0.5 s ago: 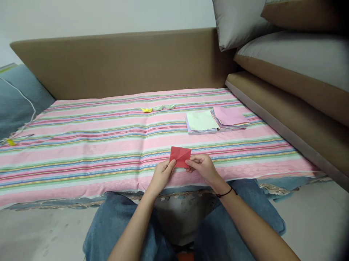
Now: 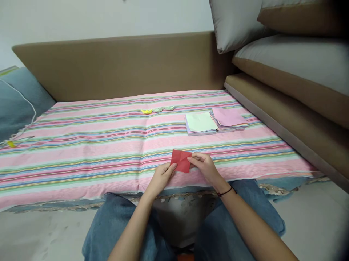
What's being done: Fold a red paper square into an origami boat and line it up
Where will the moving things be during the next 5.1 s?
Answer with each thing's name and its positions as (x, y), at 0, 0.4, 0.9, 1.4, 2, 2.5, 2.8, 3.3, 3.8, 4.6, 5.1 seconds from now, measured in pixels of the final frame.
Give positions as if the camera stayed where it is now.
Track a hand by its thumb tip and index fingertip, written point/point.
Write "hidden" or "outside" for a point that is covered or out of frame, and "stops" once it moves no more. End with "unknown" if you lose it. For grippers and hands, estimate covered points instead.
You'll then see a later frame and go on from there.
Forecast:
red folded origami paper: (181, 161) (184, 166) (185, 168) (189, 174) (181, 161) (181, 163) (182, 166) (182, 168) (181, 169) (182, 173) (183, 173)
left hand: (177, 164)/(171, 175) (179, 168)/(172, 177) (180, 167)/(182, 168) (185, 172)/(186, 178) (177, 163)/(179, 165) (181, 172)/(180, 160) (177, 176)/(179, 165) (177, 176)/(180, 166) (179, 172)/(179, 168) (178, 166)/(175, 170) (179, 166)/(174, 171)
right hand: (188, 158)/(188, 160) (188, 161)/(186, 162) (186, 165)/(185, 166) (187, 163)/(186, 166) (184, 165)/(184, 157) (191, 161)/(185, 162) (192, 164)/(186, 163) (191, 174)/(186, 164) (189, 166)/(188, 165) (186, 165)/(189, 166) (185, 165)/(189, 167)

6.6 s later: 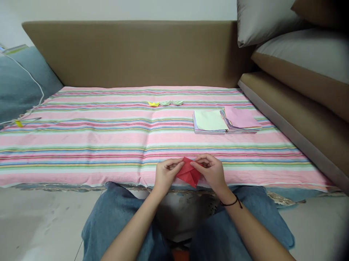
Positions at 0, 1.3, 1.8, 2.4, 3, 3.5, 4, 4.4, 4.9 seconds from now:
red folded origami paper: (189, 172) (193, 169) (194, 170) (193, 168) (197, 172) (195, 169) (193, 162) (195, 159) (194, 162)
left hand: (184, 163)/(184, 160) (184, 163)/(174, 160) (185, 163)/(175, 161) (184, 161)/(174, 160) (190, 169)/(180, 162) (188, 165)/(177, 161) (185, 161)/(174, 159) (186, 160)/(176, 159) (189, 165)/(193, 155)
right hand: (192, 163)/(196, 162) (194, 161)/(195, 162) (196, 158)/(196, 158) (196, 159)/(193, 157) (198, 156)/(197, 162) (195, 161)/(197, 168) (197, 158)/(194, 153) (193, 156)/(192, 159) (191, 159)/(195, 164)

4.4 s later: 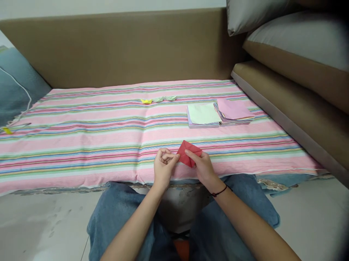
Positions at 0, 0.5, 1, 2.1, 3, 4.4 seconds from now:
red folded origami paper: (188, 154) (188, 157) (184, 155) (177, 151) (186, 155) (182, 159)
left hand: (179, 155)/(170, 155) (182, 160)/(186, 150) (178, 157)/(181, 145) (172, 155)/(172, 142) (183, 160)/(175, 142) (174, 161)/(175, 156)
right hand: (186, 151)/(186, 154) (185, 154)/(189, 159) (183, 157)/(188, 162) (182, 160)/(184, 165) (186, 155)/(185, 157) (191, 159)/(192, 163)

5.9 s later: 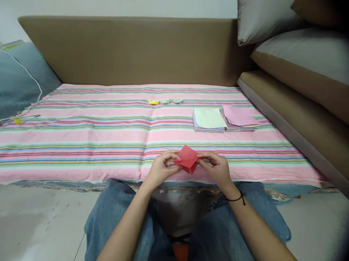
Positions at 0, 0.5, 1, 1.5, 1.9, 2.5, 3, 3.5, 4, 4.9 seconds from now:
red folded origami paper: (187, 159) (186, 166) (184, 169) (185, 170) (185, 169) (183, 168) (183, 167) (187, 178) (189, 175) (191, 165)
left hand: (182, 167)/(181, 161) (185, 163)/(181, 161) (182, 159)/(179, 160) (183, 158)/(178, 162) (183, 160)/(173, 158) (180, 157)/(170, 157) (179, 156)/(169, 155) (189, 167)/(179, 162) (190, 164)/(182, 160) (191, 167)/(182, 154)
right hand: (197, 160)/(197, 157) (194, 161)/(196, 161) (190, 163)/(194, 163) (190, 163)/(195, 164) (191, 163)/(198, 160) (191, 165)/(193, 160) (194, 160)/(195, 156) (189, 167)/(187, 171) (191, 165)/(190, 169) (195, 156)/(195, 160)

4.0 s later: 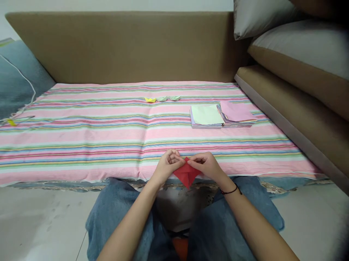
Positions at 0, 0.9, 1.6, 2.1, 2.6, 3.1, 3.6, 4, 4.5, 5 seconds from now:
red folded origami paper: (187, 172) (189, 161) (187, 162) (188, 162) (190, 163) (193, 162) (193, 161) (192, 161) (189, 166) (185, 160)
left hand: (187, 161)/(179, 157) (188, 164)/(179, 151) (189, 162)/(178, 152) (187, 159)/(177, 153) (186, 161)/(175, 152) (185, 159)/(175, 151) (182, 157)/(175, 147) (183, 159)/(174, 146) (187, 164)/(180, 150) (184, 159)/(172, 149)
right hand: (188, 162)/(187, 166) (192, 153)/(192, 157) (191, 154)/(191, 157) (192, 154)/(192, 158) (193, 154)/(191, 156) (196, 152)/(194, 155) (198, 151)/(196, 153) (196, 153)/(195, 156) (190, 157)/(191, 161) (187, 160)/(187, 161)

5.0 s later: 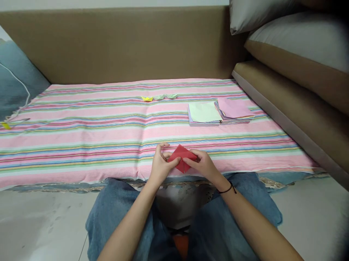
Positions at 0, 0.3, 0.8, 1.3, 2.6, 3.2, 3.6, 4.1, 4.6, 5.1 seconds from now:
red folded origami paper: (183, 158) (183, 159) (181, 158) (179, 157) (185, 165) (183, 148) (186, 154) (180, 158) (184, 157) (184, 158)
left hand: (182, 158)/(169, 147) (184, 161)/(172, 146) (181, 158)/(169, 149) (179, 157)/(167, 149) (180, 160)/(177, 153) (178, 155)/(173, 150) (172, 148)/(175, 140) (177, 158)/(180, 155) (179, 159)/(182, 156) (180, 158)/(175, 157)
right hand: (184, 159)/(185, 159) (185, 159)/(190, 164) (186, 156)/(187, 160) (186, 157)/(185, 161) (189, 157)/(192, 162) (184, 156)/(183, 152) (197, 153)/(187, 149) (189, 156)/(183, 152) (190, 156)/(185, 154) (186, 158)/(186, 157)

